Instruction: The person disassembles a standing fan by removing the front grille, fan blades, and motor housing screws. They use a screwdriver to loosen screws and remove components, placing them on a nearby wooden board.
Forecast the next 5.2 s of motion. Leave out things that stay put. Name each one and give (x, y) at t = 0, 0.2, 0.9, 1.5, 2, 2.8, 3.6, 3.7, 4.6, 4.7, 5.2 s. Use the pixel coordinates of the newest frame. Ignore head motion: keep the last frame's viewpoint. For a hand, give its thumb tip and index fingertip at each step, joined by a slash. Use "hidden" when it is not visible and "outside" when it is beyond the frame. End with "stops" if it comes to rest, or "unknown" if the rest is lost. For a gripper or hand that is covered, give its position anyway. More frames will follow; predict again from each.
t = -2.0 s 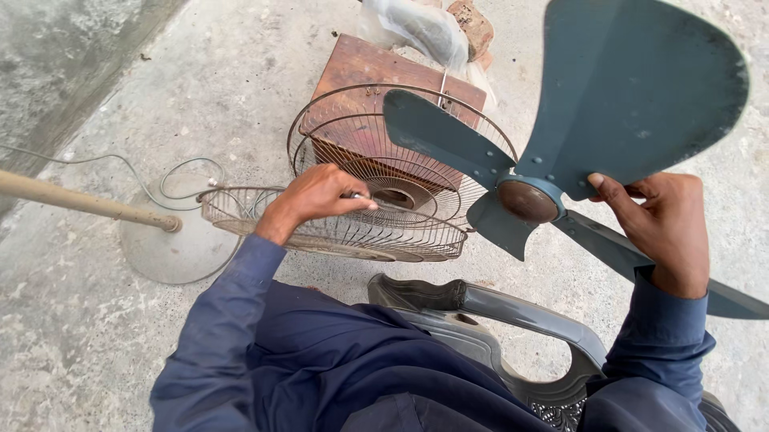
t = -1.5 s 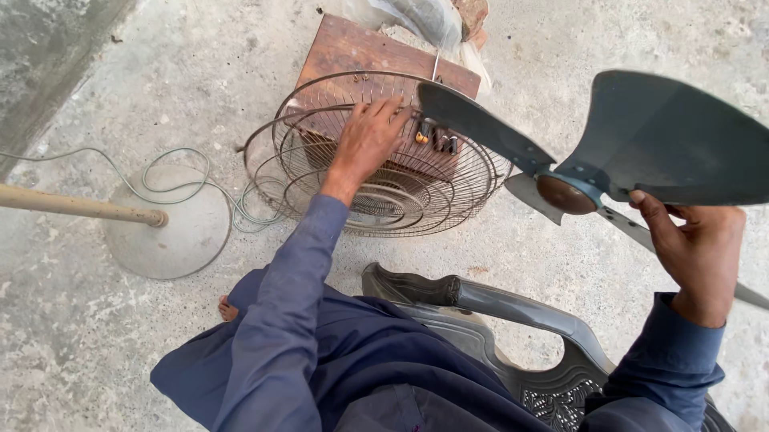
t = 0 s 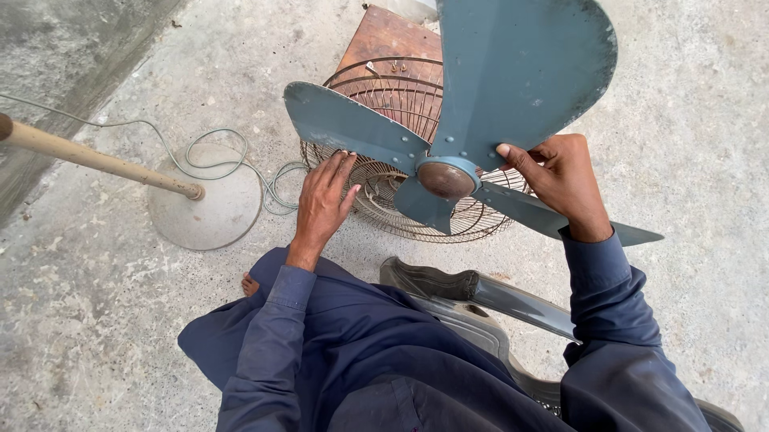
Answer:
teal four-blade fan propeller: (451, 172) (442, 170) (609, 141) (636, 144) (739, 90) (412, 163) (392, 180) (391, 178) (369, 195) (369, 194) hidden
front wire fan grille with center badge: (396, 192) (396, 192) (409, 166) (419, 166) (412, 192) (400, 214) (396, 215) (395, 214) (397, 216) (397, 218) (402, 209)
rear wire fan grille: (402, 150) (402, 150) (402, 150) (431, 146) (420, 176) (405, 200) (401, 199) (400, 199) (403, 201) (403, 203) (407, 195)
left hand: (358, 187)/(351, 154) (364, 187)/(354, 155) (449, 137)/(446, 86) (457, 158)/(469, 90) (436, 205)/(444, 148) (423, 244)/(428, 193) (421, 249)/(427, 197) (422, 249)/(427, 196) (423, 249)/(429, 196) (422, 248)/(427, 195) (427, 231)/(437, 174)
right hand: (499, 149)/(500, 148) (493, 147)/(493, 148) (752, 92)/(736, 90) outside/(763, 108) (725, 83)/(716, 81) (436, 166)/(440, 167) (413, 186)/(421, 191) (409, 183)/(417, 189) (402, 202)/(402, 198) (405, 203)/(408, 200) (421, 183)/(418, 177)

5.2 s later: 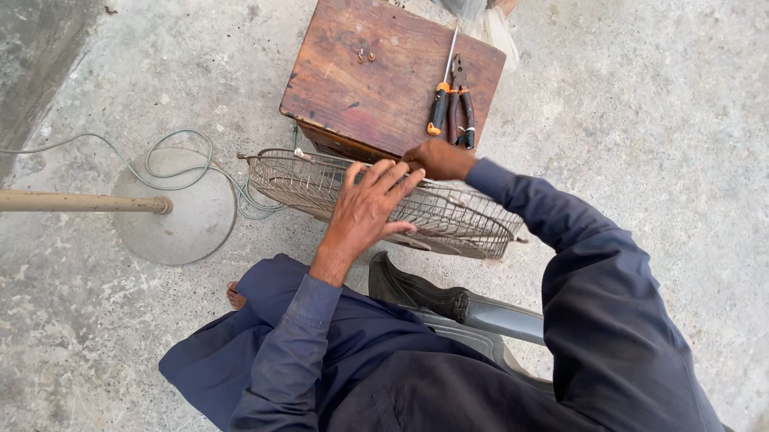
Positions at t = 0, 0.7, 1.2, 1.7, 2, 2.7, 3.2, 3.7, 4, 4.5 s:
front wire fan grille with center badge: (384, 208) (402, 169) (406, 162) stops
rear wire fan grille: (387, 199) (405, 158) (408, 153) stops
black and orange screwdriver: (441, 95) (441, 95) (441, 95) (441, 95) (441, 95) (441, 95) (452, 73) (262, 259) outside outside
left hand: (412, 233)/(420, 172) (429, 148)/(425, 82) (397, 170)/(406, 124) (400, 171)/(413, 133) (401, 172)/(414, 134) (409, 175)/(418, 130) (408, 170)/(420, 129) (247, 217)/(188, 193) (158, 282)/(72, 273) (26, 333)/outside
right hand: (407, 168)/(404, 160) (453, 158)/(485, 105) (456, 153)/(490, 100) (460, 158)/(490, 100) (468, 133)/(496, 87) (448, 101)/(444, 96) (455, 69)/(457, 59) (419, 116)/(419, 107) (220, 263)/(186, 208) (75, 284)/(87, 276)

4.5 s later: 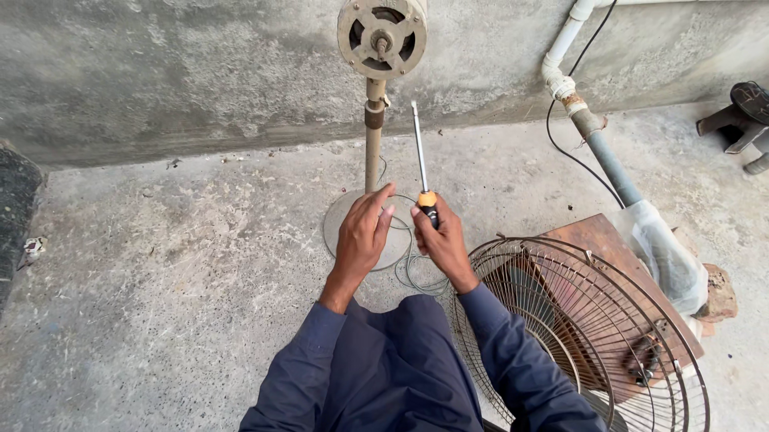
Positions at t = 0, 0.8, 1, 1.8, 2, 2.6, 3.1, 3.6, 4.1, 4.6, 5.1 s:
black and orange screwdriver: (427, 200) (336, 60) (321, 61) (352, 20) (354, 9) (340, 56) (340, 84) (341, 78) (329, 81) (315, 83) (316, 91)
beige pedestal fan stand with motor: (376, 96) (376, 96) (376, 96) (378, 39) (377, 41) (358, 71) (370, 91) (369, 85) (364, 94) (362, 80) (362, 80)
left hand: (395, 209)/(393, 184) (345, 55)/(334, 50) (341, 57)/(315, 28) (371, 53)/outside (363, 40)/outside (347, 88)/(336, 48) (354, 112)/(344, 71) (349, 100)/(340, 58) (342, 102)/(333, 62) (339, 102)/(322, 59) (327, 100)/(318, 81)
right hand: (415, 211)/(415, 212) (372, 41)/(371, 70) (402, 78)/(392, 97) (352, 122)/(361, 123) (357, 128)/(364, 129) (344, 167)/(352, 169) (349, 188)/(356, 187) (346, 174)/(358, 173) (342, 179)/(355, 179) (373, 167)/(380, 173) (356, 135)/(374, 153)

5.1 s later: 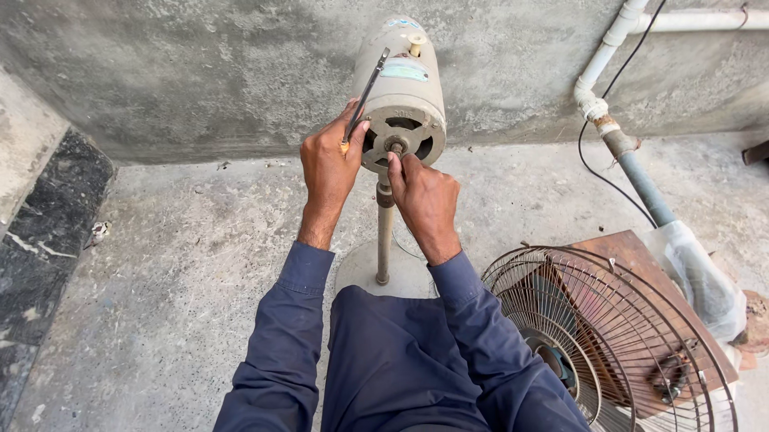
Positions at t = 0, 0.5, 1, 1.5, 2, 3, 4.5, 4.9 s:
black and orange screwdriver: (356, 120) (355, 118) (356, 119) (346, 108) (354, 61) (370, 84) (379, 115) (343, 80)
beige pedestal fan stand with motor: (400, 106) (400, 106) (400, 106) (400, 106) (400, 106) (400, 106) (416, 105) (433, 111)
left hand: (363, 123)/(356, 105) (363, 121)/(356, 102) (362, 125)/(353, 103) (357, 109)/(349, 95) (368, 56)/(363, 61) (380, 80)/(373, 92) (400, 160)/(371, 110) (353, 107)/(356, 82)
right hand: (389, 158)/(405, 175) (391, 172)/(418, 158) (424, 122)/(434, 107) (416, 92)/(413, 80) (427, 83)/(423, 91) (421, 109)/(437, 110) (423, 59)/(441, 41) (479, 99)/(519, 103)

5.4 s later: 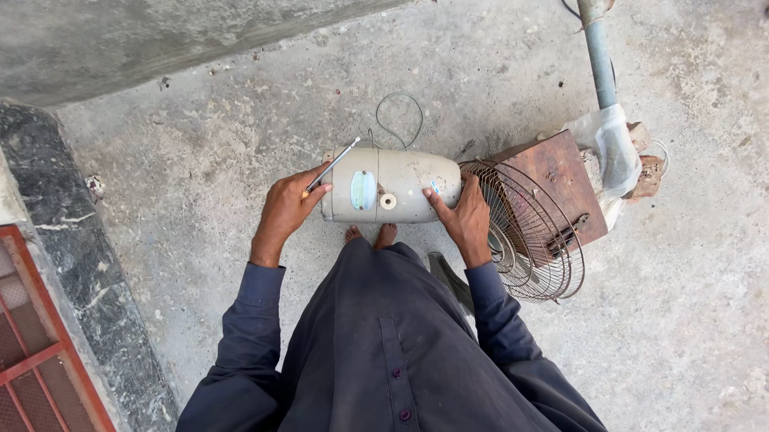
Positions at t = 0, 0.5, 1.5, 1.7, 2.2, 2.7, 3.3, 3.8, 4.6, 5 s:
black and orange screwdriver: (322, 176) (379, 206) (427, 196) (422, 197) (429, 198) (430, 201) (422, 202) (413, 209) stops
left hand: (331, 187)/(328, 160) (366, 185)/(393, 193) (381, 190)/(385, 181) (385, 193)/(385, 183) (388, 195)/(388, 188) (390, 197)/(393, 189) (391, 198)/(398, 190) (391, 199)/(398, 191) (390, 199)/(403, 180) (393, 203)/(402, 187)
right hand: (423, 189)/(460, 175) (398, 253)/(411, 213) (424, 208)/(452, 184) (417, 210)/(445, 183) (423, 210)/(452, 187) (418, 209)/(452, 190) (408, 208)/(441, 194) (397, 216)/(429, 208) (399, 214)/(436, 211) (394, 213)/(436, 216)

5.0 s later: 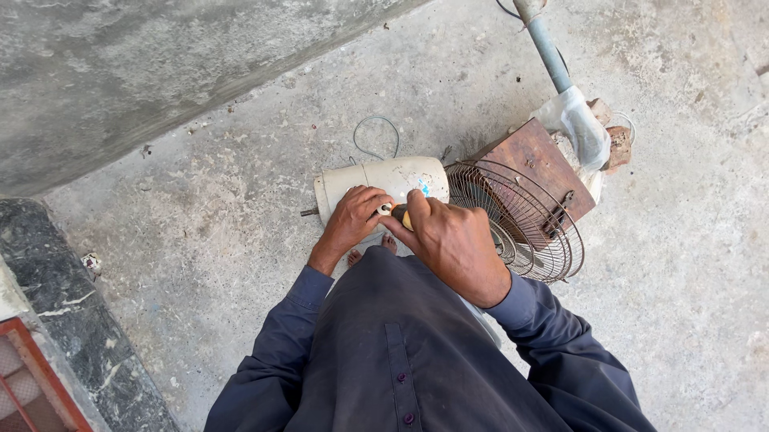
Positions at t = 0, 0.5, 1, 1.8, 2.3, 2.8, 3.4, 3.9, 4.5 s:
right hand: (383, 223)/(423, 220) (391, 232)/(418, 198) (386, 241)/(409, 205) (388, 226)/(428, 217) (394, 242)/(433, 213) (401, 242)/(392, 210) (403, 233)/(414, 193) (401, 226)/(413, 193) (404, 229)/(398, 203)

